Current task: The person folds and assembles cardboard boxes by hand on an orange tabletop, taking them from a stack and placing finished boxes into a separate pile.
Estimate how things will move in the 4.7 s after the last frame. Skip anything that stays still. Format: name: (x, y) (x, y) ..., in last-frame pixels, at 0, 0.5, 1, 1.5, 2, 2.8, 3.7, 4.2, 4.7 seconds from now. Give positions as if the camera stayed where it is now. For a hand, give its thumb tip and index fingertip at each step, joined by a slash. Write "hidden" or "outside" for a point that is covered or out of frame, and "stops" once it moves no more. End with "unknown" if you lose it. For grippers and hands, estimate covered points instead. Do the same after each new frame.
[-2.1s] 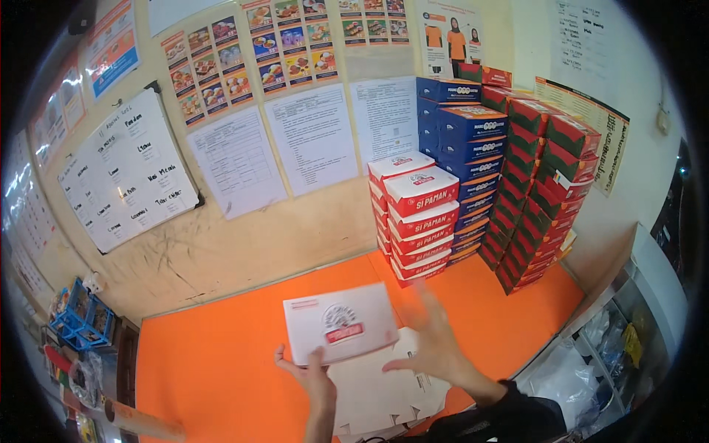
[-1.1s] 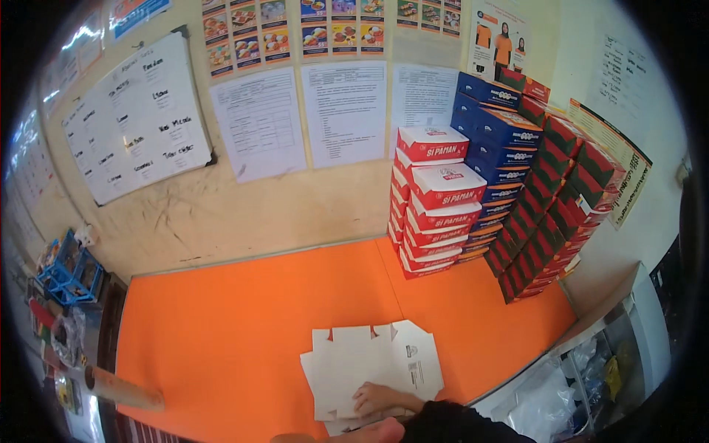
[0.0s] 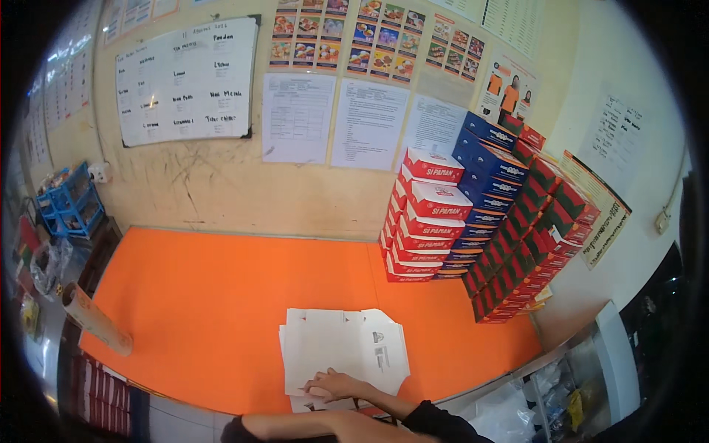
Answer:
red and white cardboard box: (341, 354) (356, 346) (344, 395) (349, 357) (352, 322) (367, 337) (348, 311) (327, 328) (382, 339)
left hand: (403, 436)/(418, 417) (349, 382)/(349, 366) (334, 405)/(340, 396) (346, 374)/(356, 367) (336, 333)/(322, 311) (318, 385)/(331, 372) (323, 321)/(322, 314) (331, 337)/(326, 341) (333, 392)/(338, 341)
right hand: (327, 403)/(307, 389) (365, 379)/(357, 375) (379, 375)/(378, 358) (354, 387)/(338, 380) (378, 323)/(380, 315) (398, 333)/(392, 330) (364, 359)/(377, 331) (345, 355)/(349, 352) (401, 371)/(409, 346)

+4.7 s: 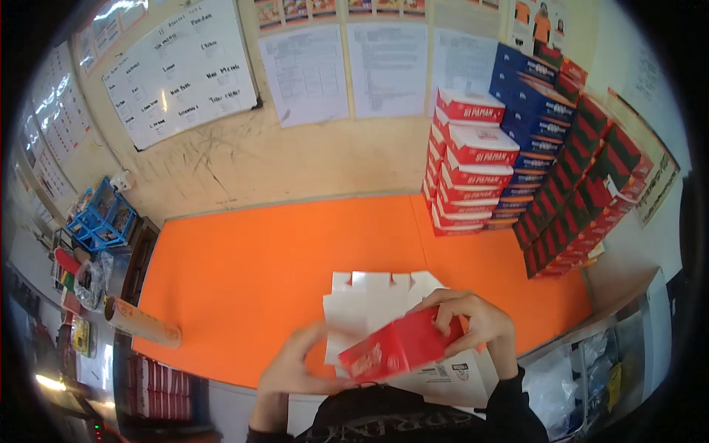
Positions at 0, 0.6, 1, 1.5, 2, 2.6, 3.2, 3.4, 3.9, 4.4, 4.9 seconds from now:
red and white cardboard box: (404, 349) (380, 357) (393, 364) (366, 307) (388, 343) (383, 360) (389, 298) (388, 289) (476, 124) (483, 125) (483, 125)
red and white cardboard box: (374, 305) (374, 305) (374, 305) (374, 305) (374, 305) (374, 305) (374, 305) (374, 305) (374, 305) (374, 305) (389, 299)
left hand: (361, 386)/(368, 327) (368, 391)/(378, 320) (403, 363)/(383, 298) (342, 313)/(380, 303) (386, 352)/(382, 332) (397, 394)/(371, 337) (394, 334)/(346, 291) (374, 315)/(326, 289) (347, 311)/(306, 245) (340, 286)/(313, 260) (379, 331)/(387, 299)
right hand: (438, 358)/(448, 330) (442, 346)/(427, 345) (391, 365)/(362, 351) (399, 331)/(405, 306) (394, 324)/(408, 289) (394, 412)/(394, 351) (385, 364)/(396, 309) (397, 336)/(445, 285) (484, 153)/(474, 118) (377, 344)/(370, 328) (394, 324)/(391, 324)

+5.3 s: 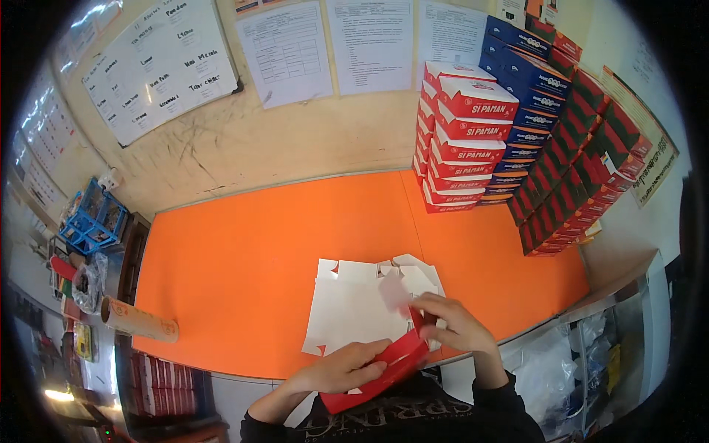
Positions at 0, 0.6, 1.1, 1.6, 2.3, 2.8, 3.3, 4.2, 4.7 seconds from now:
red and white cardboard box: (382, 360) (359, 351) (302, 381) (380, 322) (358, 340) (333, 317) (332, 331) (371, 356) (374, 358)
left hand: (389, 360)/(396, 357) (362, 292)/(368, 278) (347, 309)/(314, 283) (345, 346)/(360, 327) (380, 343)/(385, 334) (330, 305)/(326, 297) (352, 318)/(347, 301) (362, 382)/(370, 310) (329, 311)/(331, 273)
right hand: (416, 334)/(409, 310) (410, 363)/(408, 346) (383, 325)/(383, 317) (429, 272)/(423, 265) (375, 342)/(380, 333) (391, 301)/(394, 293) (386, 329)/(395, 316) (438, 336)/(412, 338) (381, 380)/(350, 360)

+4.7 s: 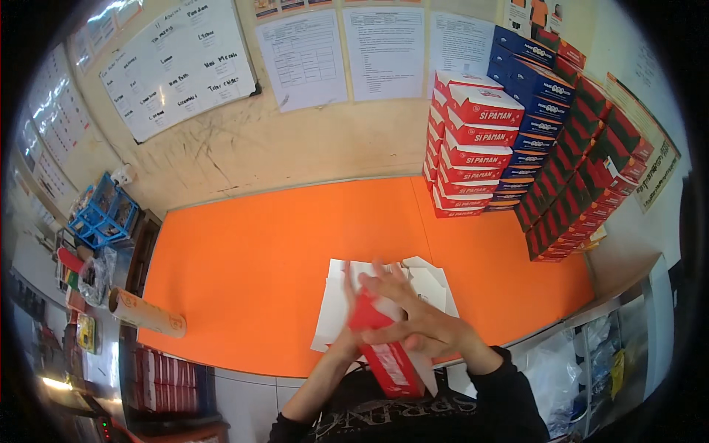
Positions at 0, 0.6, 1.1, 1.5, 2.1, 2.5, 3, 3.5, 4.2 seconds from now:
red and white cardboard box: (388, 343) (373, 292) (395, 355) (388, 345) (372, 266) (442, 61) (470, 68) stops
red and white cardboard box: (349, 305) (349, 305) (349, 305) (349, 305) (349, 305) (349, 305) (349, 305) (383, 301) (396, 306)
left hand: (342, 303)/(343, 270) (347, 291)/(386, 284) (396, 339)/(387, 297) (398, 370)/(372, 315) (321, 275)/(293, 257) (351, 295)/(290, 185) (281, 336)/(326, 236) (400, 323)/(397, 274) (391, 321)/(396, 294)
right hand: (392, 369)/(362, 349) (385, 321)/(387, 303) (390, 334)/(398, 304) (396, 381)/(401, 321) (403, 296)/(451, 240) (463, 77)/(459, 45) (368, 313)/(357, 292) (379, 305)/(381, 304) (414, 312)/(410, 308)

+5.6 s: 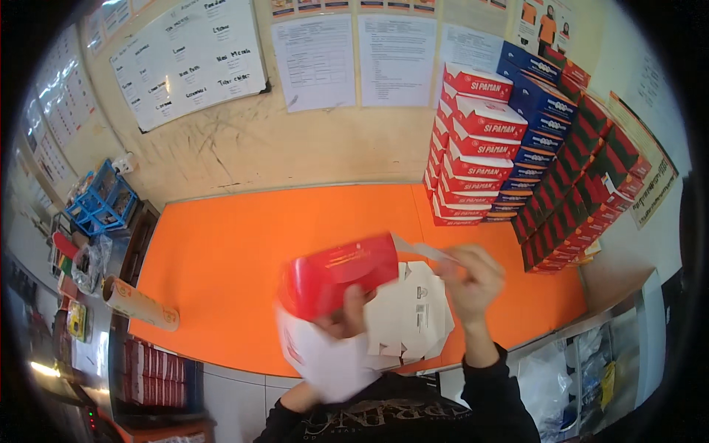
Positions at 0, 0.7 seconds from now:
red and white cardboard box: (338, 305) (391, 305)
left hand: (343, 289)/(326, 263) (364, 349)/(379, 333)
right hand: (422, 279)/(428, 271) (440, 283)/(435, 287)

